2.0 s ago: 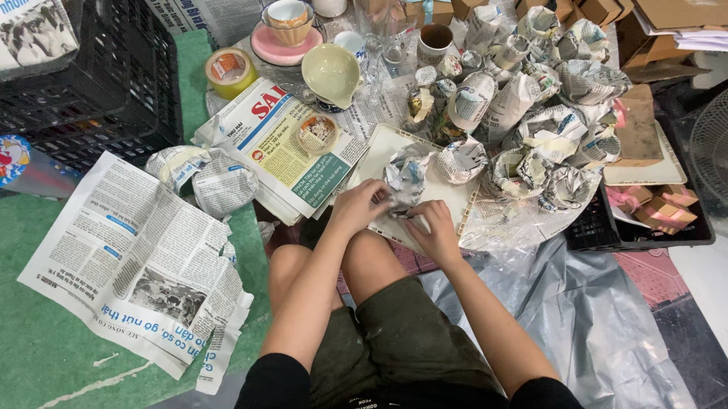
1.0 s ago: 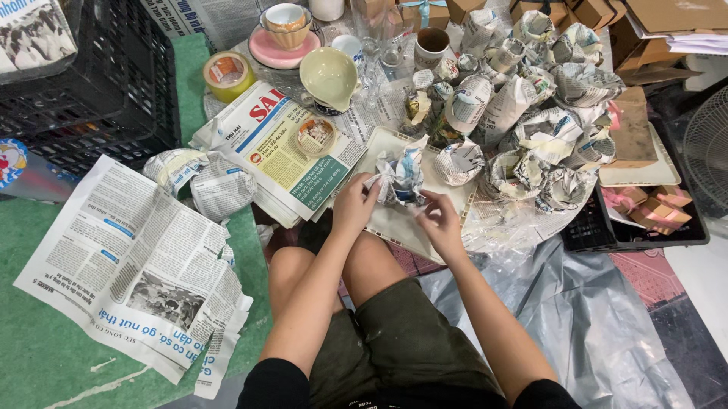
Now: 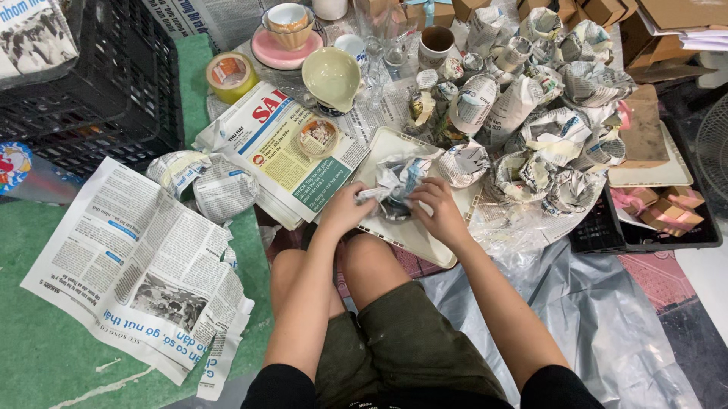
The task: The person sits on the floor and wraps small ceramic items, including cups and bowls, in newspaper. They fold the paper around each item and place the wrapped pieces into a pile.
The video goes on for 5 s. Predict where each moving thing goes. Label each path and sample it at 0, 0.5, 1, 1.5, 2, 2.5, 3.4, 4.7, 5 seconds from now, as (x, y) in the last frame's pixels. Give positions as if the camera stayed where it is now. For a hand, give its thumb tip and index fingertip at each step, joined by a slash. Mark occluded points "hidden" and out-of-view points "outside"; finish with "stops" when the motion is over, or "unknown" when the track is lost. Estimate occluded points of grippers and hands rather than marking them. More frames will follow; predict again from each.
left hand: (374, 201)/(366, 193) (371, 177)/(376, 179) (386, 194)/(374, 178) (391, 207)/(394, 196) (394, 202)/(394, 185) (383, 192)/(366, 185) (389, 195)/(390, 174) (377, 195)/(394, 170) (374, 192)/(388, 162)
right hand: (411, 208)/(410, 198) (402, 222)/(405, 204) (414, 211)/(409, 199) (405, 205)/(404, 192) (402, 216)/(401, 197) (411, 213)/(406, 207) (411, 216)/(403, 211) (425, 181)/(416, 177) (415, 183)/(411, 175)

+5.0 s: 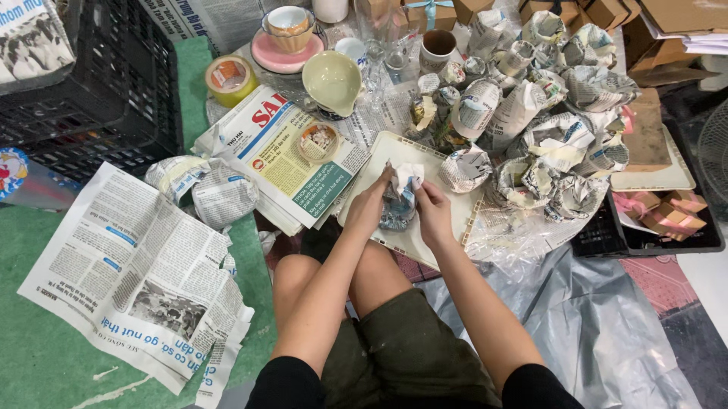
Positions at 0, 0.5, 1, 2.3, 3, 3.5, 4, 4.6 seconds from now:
left hand: (376, 197)/(390, 167) (376, 197)/(395, 171) (382, 201)/(379, 167) (389, 187)/(391, 175) (386, 186)/(391, 170) (391, 193)/(381, 176) (383, 192)/(382, 190) (382, 194)/(384, 174)
right hand: (417, 187)/(413, 179) (401, 206)/(398, 197) (405, 199)/(398, 186) (405, 214)/(399, 207) (403, 225)/(394, 214) (404, 226)/(405, 225) (402, 223)/(397, 220) (407, 220)/(398, 218)

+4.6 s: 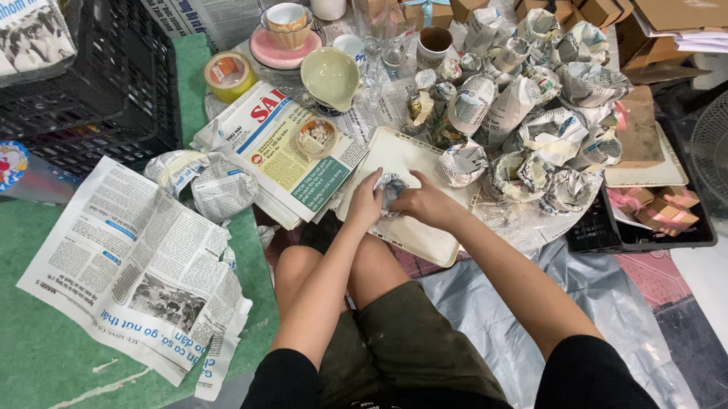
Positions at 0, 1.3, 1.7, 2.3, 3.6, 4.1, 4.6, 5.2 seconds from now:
small cup wrapped in newspaper: (391, 194) (466, 147) (468, 150) stops
pale green ceramic bowl with spout: (329, 76) (329, 76) (329, 76) (329, 76) (326, 74) (324, 64) (370, 147) (407, 196)
left hand: (379, 187)/(381, 167) (445, 148)/(439, 141) (446, 147)/(450, 147) (435, 149)/(435, 151) (342, 167)/(329, 144) (347, 161)/(330, 145) (339, 154)/(331, 136) (394, 207)/(380, 185)
right hand: (403, 213)/(394, 211) (476, 175)/(471, 166) (479, 176)/(474, 168) (466, 173)/(496, 126) (349, 103)/(346, 115) (342, 88)/(342, 105) (404, 162)/(402, 186) (442, 206)/(436, 217)

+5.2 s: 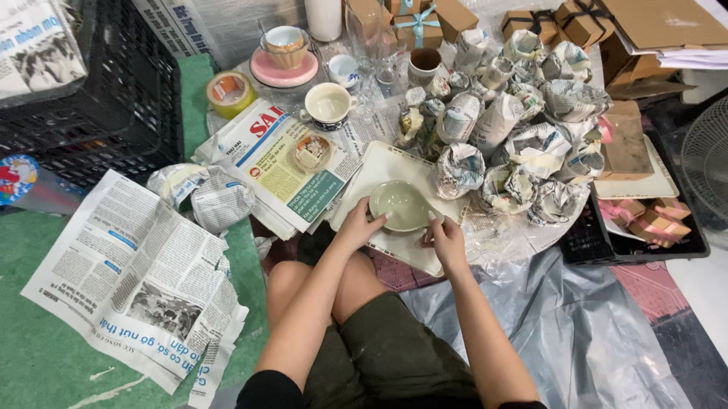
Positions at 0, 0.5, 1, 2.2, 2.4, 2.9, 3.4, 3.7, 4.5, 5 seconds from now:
pale green ceramic bowl with spout: (399, 207) (408, 204) (394, 202) (396, 190) (396, 188) hidden hidden hidden hidden hidden
large torn newspaper sheet with blue headlines: (139, 284) (139, 284) (139, 284) (369, 213) (372, 238) (371, 244) (345, 216) (368, 247) (361, 232) (298, 218)
left hand: (387, 217)/(374, 197) (384, 217)/(376, 205) (231, 245)/(180, 218) (372, 278)/(315, 229) (324, 239)/(257, 199) (298, 210)/(281, 191) (437, 322)/(406, 265) (352, 289)/(316, 216) (330, 215)/(315, 184) (169, 126)/(160, 126)
right hand: (433, 216)/(428, 226) (441, 213)/(438, 224) (409, 221)/(420, 222) (441, 222)/(433, 215) (461, 230)/(445, 225) (469, 232)/(523, 202) (414, 314)/(408, 275) (456, 247)/(437, 242) (462, 191)/(455, 186) (455, 194)/(449, 192)

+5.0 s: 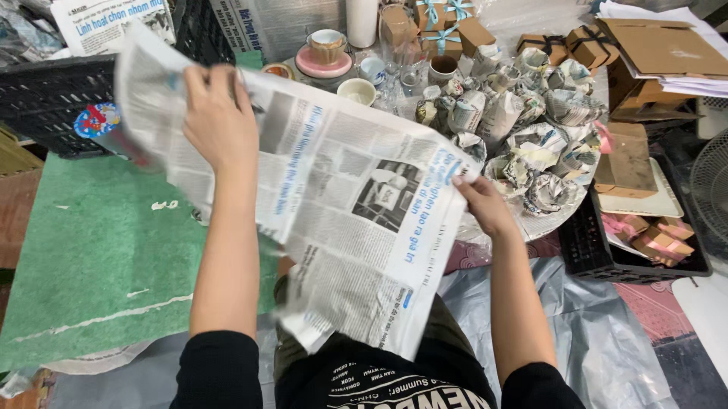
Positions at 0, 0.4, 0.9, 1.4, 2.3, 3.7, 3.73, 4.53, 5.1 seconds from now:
pale green ceramic bowl with spout: hidden hidden (430, 190) (462, 194) (392, 196) (363, 178) (364, 178) (366, 187) hidden
large torn newspaper sheet with blue headlines: (318, 193) (278, 188) (288, 205) (292, 200) (308, 195) (300, 179) (301, 179) (300, 186) (305, 194)
left hand: (238, 83)/(232, 81) (358, 177)/(344, 139) (390, 231)/(369, 199) (411, 234)/(390, 203) (404, 286)/(408, 236) (383, 193)/(377, 189) (379, 191)/(373, 187) (371, 194)/(351, 179) (370, 193)/(369, 181)
right hand: (458, 180)/(453, 180) (411, 175)/(416, 171) (419, 225)/(418, 209) (468, 227)/(471, 217) (407, 221)/(404, 213) (438, 204)/(439, 187) (438, 206)/(440, 191) (430, 229)/(438, 220) (423, 224)/(424, 211)

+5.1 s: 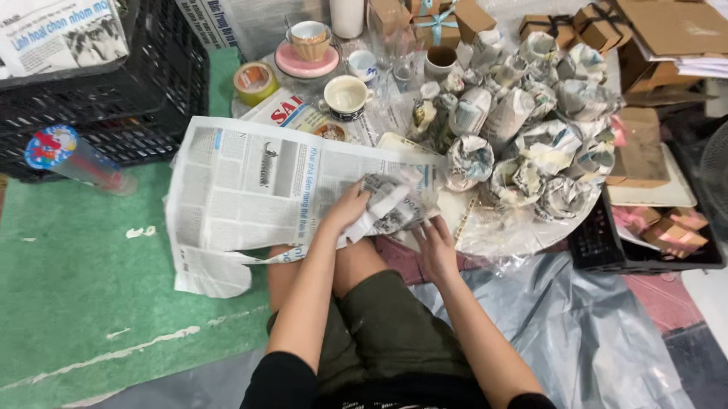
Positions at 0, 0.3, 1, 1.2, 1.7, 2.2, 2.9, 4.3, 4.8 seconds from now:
large torn newspaper sheet with blue headlines: (296, 195) (299, 197) (297, 196) (292, 191) (289, 152) (264, 160) (325, 158) (338, 152) (342, 153)
left hand: (368, 190)/(366, 176) (374, 208)/(364, 174) (373, 193)/(356, 164) (352, 186)/(349, 178) (350, 195)/(342, 191) (356, 199)/(351, 182) (362, 209)/(357, 189) (378, 211)/(370, 189) (380, 206)/(372, 182)
right hand: (427, 223)/(427, 208) (423, 213)/(433, 199) (395, 234)/(388, 220) (397, 217)/(391, 207) (381, 185)/(382, 184) (389, 212)/(387, 211) (420, 203)/(437, 189) (408, 183)/(411, 191) (413, 172)/(410, 172)

